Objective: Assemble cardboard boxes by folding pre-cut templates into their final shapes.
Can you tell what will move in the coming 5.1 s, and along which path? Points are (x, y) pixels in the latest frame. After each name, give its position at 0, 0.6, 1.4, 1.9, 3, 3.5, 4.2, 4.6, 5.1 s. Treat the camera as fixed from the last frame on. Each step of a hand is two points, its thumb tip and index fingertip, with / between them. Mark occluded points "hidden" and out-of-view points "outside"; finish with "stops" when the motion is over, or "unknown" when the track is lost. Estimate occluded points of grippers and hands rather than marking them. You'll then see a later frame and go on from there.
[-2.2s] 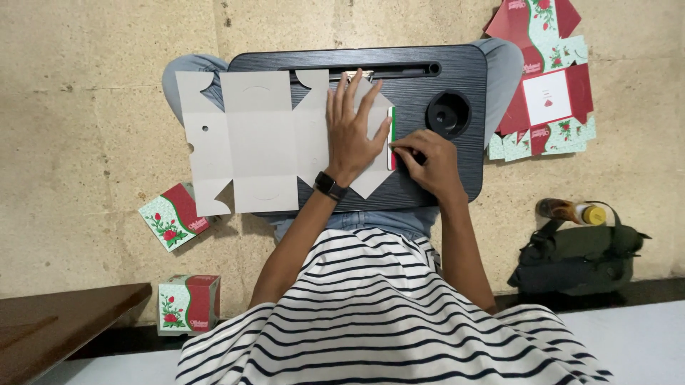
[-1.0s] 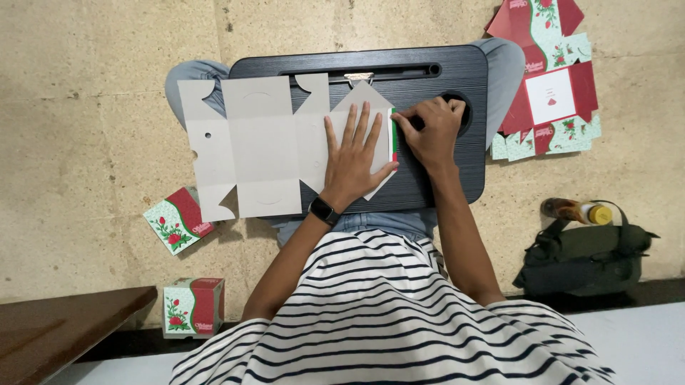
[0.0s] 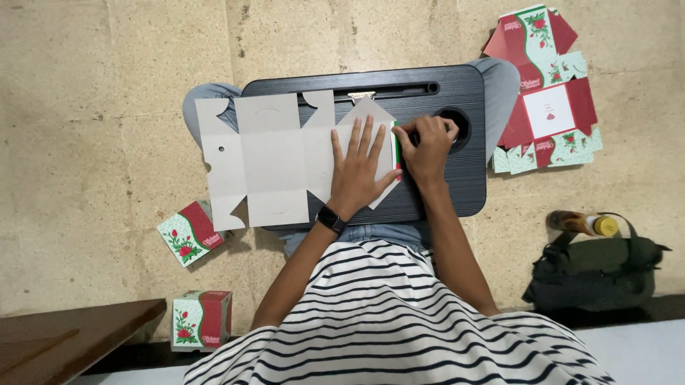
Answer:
gray-backed floral cardboard box template: (300, 159) (298, 160) (312, 159) (340, 157) (381, 149) stops
left hand: (403, 171)/(386, 126) (400, 172)/(383, 128) (261, 184)/(221, 167) (302, 176)/(287, 167) (315, 165)/(321, 155) (310, 132)/(300, 140) (314, 171)/(304, 178) (321, 196)/(308, 194) (311, 151)/(301, 156)
right hand: (394, 129)/(404, 130) (397, 160)/(397, 155) (380, 168)/(394, 147) (410, 165)/(407, 142) (331, 178)/(328, 146) stops

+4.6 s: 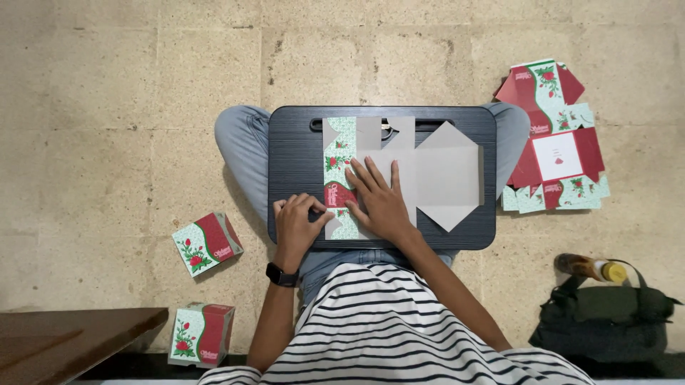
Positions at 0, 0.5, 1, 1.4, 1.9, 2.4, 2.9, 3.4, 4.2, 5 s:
gray-backed floral cardboard box template: (394, 176) (393, 176) (392, 177) (392, 178) (425, 170) (436, 174) (435, 174) (434, 172) stops
left hand: (333, 215)/(322, 212) (328, 172)/(318, 176) (330, 205)/(318, 208) (360, 199)/(324, 172) (328, 200)/(348, 187) (348, 222)/(358, 196) (342, 227)/(360, 198) (359, 194)/(346, 168) (344, 194)/(354, 179) (369, 197)/(374, 185)
right hand: (343, 202)/(343, 170) (341, 201)/(342, 168) (341, 202)/(342, 169) (364, 186)/(358, 168) (403, 190)/(404, 167) (412, 195)/(407, 180) (387, 216)/(375, 193) (370, 200)/(379, 197) (373, 198)/(376, 191) (372, 199)/(377, 191)

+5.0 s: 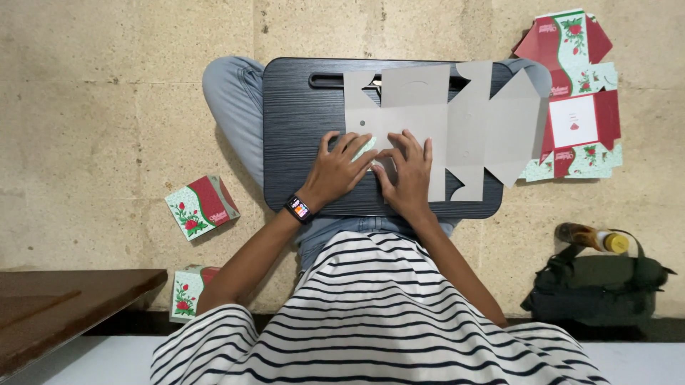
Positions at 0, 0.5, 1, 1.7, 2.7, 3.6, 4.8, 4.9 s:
gray-backed floral cardboard box template: (443, 134) (442, 135) (442, 136) (418, 145) (419, 141) (412, 139) (348, 141) (348, 141)
left hand: (370, 165)/(377, 152) (366, 162)/(368, 152) (364, 163)/(371, 155) (332, 160)/(351, 153) (362, 166)/(343, 171) (363, 161)/(356, 144) (337, 187)/(348, 164) (342, 192)/(350, 166)
right hand: (374, 167)/(380, 158) (372, 166)/(379, 160) (373, 166)/(378, 160) (386, 195)/(392, 164) (398, 157)/(413, 156) (379, 166)/(394, 142) (397, 193)/(379, 176) (389, 201)/(375, 179)

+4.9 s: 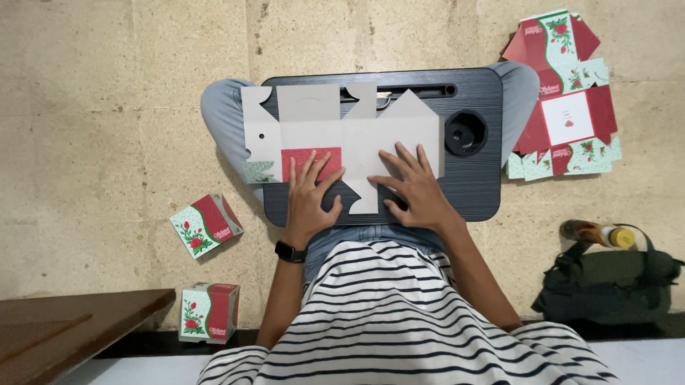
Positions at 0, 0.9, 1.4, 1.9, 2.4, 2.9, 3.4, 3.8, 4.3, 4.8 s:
gray-backed floral cardboard box template: (341, 147) (342, 141) (342, 142) (337, 143) (320, 150) (319, 153) (317, 148) (318, 148) (328, 148) (339, 149)
left hand: (339, 196)/(345, 170) (359, 170)/(343, 172) (356, 170)/(343, 170) (352, 171)/(345, 167) (336, 186)/(348, 179) (374, 180)/(348, 178) (376, 173)/(349, 176) (364, 175)/(349, 177) (375, 188)/(361, 159) (374, 203)/(376, 189)
right hand: (386, 202)/(370, 181) (370, 168)/(379, 166) (364, 174)/(377, 166) (381, 176)/(382, 168) (387, 210)/(387, 198) (390, 174)/(404, 162) (380, 177)/(416, 148) (398, 174)/(421, 146) (421, 170)/(443, 150) (430, 147)/(445, 132)

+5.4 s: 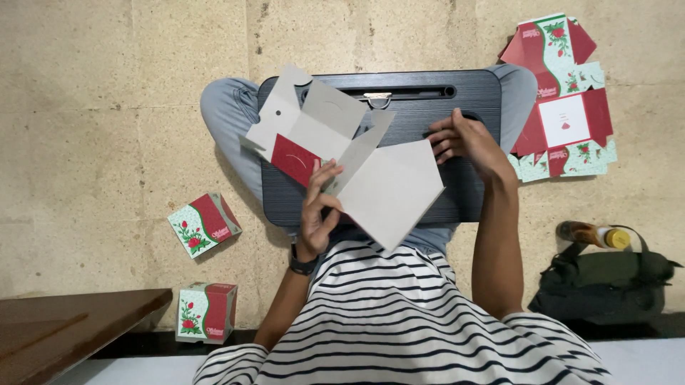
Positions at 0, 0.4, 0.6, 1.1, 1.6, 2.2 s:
gray-backed floral cardboard box template: (340, 163) (314, 182) (297, 185) (303, 179) (276, 222) (332, 152)
left hand: (339, 209)/(343, 212) (265, 236)/(274, 239) (243, 235)/(256, 236) (290, 222)/(293, 223) (208, 220)/(226, 216) (198, 145)/(191, 125)
right hand: (455, 110)/(430, 128) (419, 121)/(375, 144) (384, 125)/(350, 146) (341, 156)/(332, 150) (382, 140)/(355, 159) (419, 166)/(420, 154)

